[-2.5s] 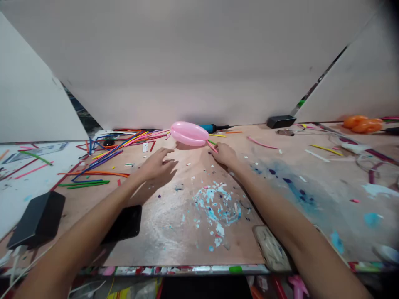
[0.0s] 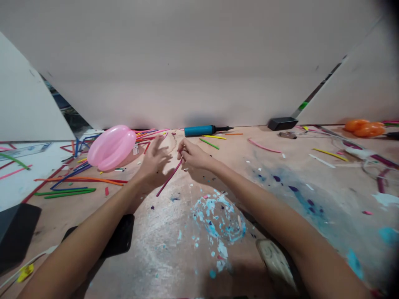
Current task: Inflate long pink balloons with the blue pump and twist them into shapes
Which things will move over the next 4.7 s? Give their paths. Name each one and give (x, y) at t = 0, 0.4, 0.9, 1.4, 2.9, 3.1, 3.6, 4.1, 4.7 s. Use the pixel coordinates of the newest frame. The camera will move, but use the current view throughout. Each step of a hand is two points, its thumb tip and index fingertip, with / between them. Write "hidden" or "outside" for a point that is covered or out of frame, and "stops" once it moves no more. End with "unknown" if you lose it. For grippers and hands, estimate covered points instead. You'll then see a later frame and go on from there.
long magenta-pink balloon: (170, 177) (168, 177) (166, 183) hidden (159, 189) (157, 195) (166, 192) stops
blue hand pump: (204, 130) (197, 130) (198, 120) (218, 113) hidden (166, 230) (172, 255) (172, 260) (172, 261)
left hand: (168, 149)/(164, 138) (179, 160)/(180, 163) (182, 163)/(181, 160) (196, 162)/(192, 159) (161, 144)/(164, 144) (168, 148)/(168, 147) (190, 153)/(188, 148) (193, 150)/(190, 149) (195, 154)/(188, 142)
right hand: (182, 153)/(179, 151) (195, 133)/(194, 123) (201, 132)/(205, 120) (204, 136)/(211, 135) unknown

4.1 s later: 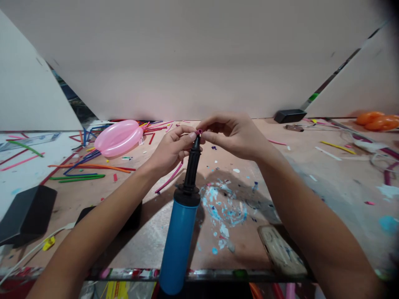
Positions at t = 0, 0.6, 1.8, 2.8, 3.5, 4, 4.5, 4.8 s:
long magenta-pink balloon: (173, 176) (171, 175) (176, 181) (167, 188) (164, 189) (164, 191) (165, 192) (162, 189)
blue hand pump: (182, 224) (183, 226) (181, 227) (173, 234) (169, 232) (169, 234) (168, 237) (165, 240)
left hand: (200, 135)/(196, 135) (202, 138)/(194, 129) (204, 139)/(193, 140) (197, 132)/(190, 133) (192, 134)/(188, 132) (189, 135)/(190, 133) (185, 145)/(190, 146) (179, 142)/(190, 139)
right hand: (200, 137)/(196, 133) (200, 126)/(202, 131) (201, 130)/(203, 134) (200, 130)/(195, 132) (194, 142)/(202, 136) (198, 143)/(209, 142) unknown

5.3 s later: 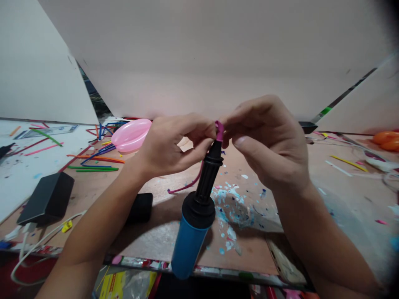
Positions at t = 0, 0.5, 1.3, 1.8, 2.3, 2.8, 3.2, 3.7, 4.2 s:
long magenta-pink balloon: (193, 183) (195, 183) (207, 134) (207, 180) (211, 170) (204, 173) (210, 174) (208, 175) (202, 178)
blue hand pump: (195, 226) (195, 227) (188, 226) (170, 219) (200, 217) (228, 231) (228, 231) (224, 228) (220, 228)
left hand: (214, 146)/(218, 144) (215, 148)/(215, 141) (207, 142)/(206, 140) (202, 144)/(204, 144) (210, 131)/(205, 133) (231, 139)/(218, 135) (230, 139)/(219, 139) (218, 142)/(215, 139) (207, 143)/(211, 142)
right hand: (230, 136)/(226, 120) (223, 149)/(234, 139) (209, 144)/(213, 135) (202, 149)/(209, 142) (206, 143)/(213, 137) (228, 143)/(235, 136) (231, 143)/(235, 137) (226, 146)/(229, 139) (219, 146)/(223, 139)

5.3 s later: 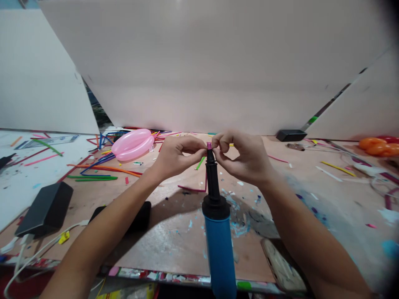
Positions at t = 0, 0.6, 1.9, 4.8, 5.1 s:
long magenta-pink balloon: (204, 187) (207, 185) hidden (161, 103) (159, 100)
blue hand pump: (218, 233) (220, 232) (194, 183) (195, 187) (193, 200)
left hand: (207, 153)/(208, 153) (205, 159)/(208, 161) (183, 125)/(180, 128) (184, 130)/(185, 134) (181, 124)/(180, 127)
right hand: (218, 154)/(226, 155) (222, 160)/(228, 159) (193, 158)/(186, 175) (194, 161)/(187, 178) (189, 168)/(185, 183)

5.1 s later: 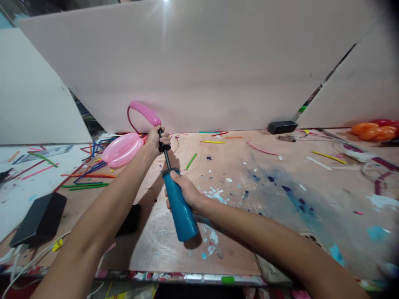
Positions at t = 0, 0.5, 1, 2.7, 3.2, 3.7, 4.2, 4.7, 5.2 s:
long magenta-pink balloon: (137, 105) (130, 122) (134, 118) (125, 104) (124, 105) (118, 94) (146, 90) (125, 104) (120, 118)
blue hand pump: (178, 199) (172, 204) (182, 186) (186, 184) (186, 185) (198, 177) (224, 171) (233, 164) (233, 164)
left hand: (164, 126)/(162, 129) (161, 140)/(158, 143) (173, 135)/(171, 138) (175, 130)/(174, 133) (178, 135)/(177, 138) (166, 128)/(165, 131) (199, 158)/(196, 168) (202, 164)/(200, 172) (204, 166)/(200, 176)
right hand: (170, 169)/(168, 184) (167, 175)/(162, 190) (176, 157)/(171, 171) (178, 154)/(172, 168) (176, 157)/(176, 161) (180, 163)/(181, 160) (202, 134)/(197, 142) (201, 134)/(200, 144) (195, 140)/(199, 150)

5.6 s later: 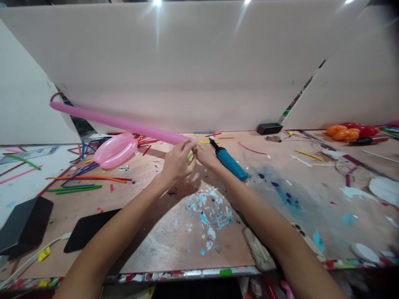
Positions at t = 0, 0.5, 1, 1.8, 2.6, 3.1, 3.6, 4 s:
long magenta-pink balloon: (120, 124) (120, 129) (138, 144) (131, 128) (124, 145) (124, 143) (129, 144) (134, 147)
left hand: (195, 159)/(197, 149) (192, 160)/(190, 157) (184, 140)/(185, 149) (183, 145)/(185, 143) (182, 149)/(181, 153) (181, 150)/(183, 149) (183, 146)/(187, 147) (185, 146)/(193, 146)
right hand: (192, 143)/(193, 153) (187, 154)/(194, 163) (189, 141)/(191, 150) (187, 145)/(189, 155) (192, 151)/(191, 159) (196, 159)/(177, 155) (186, 144)/(185, 143) (184, 145)/(181, 147)

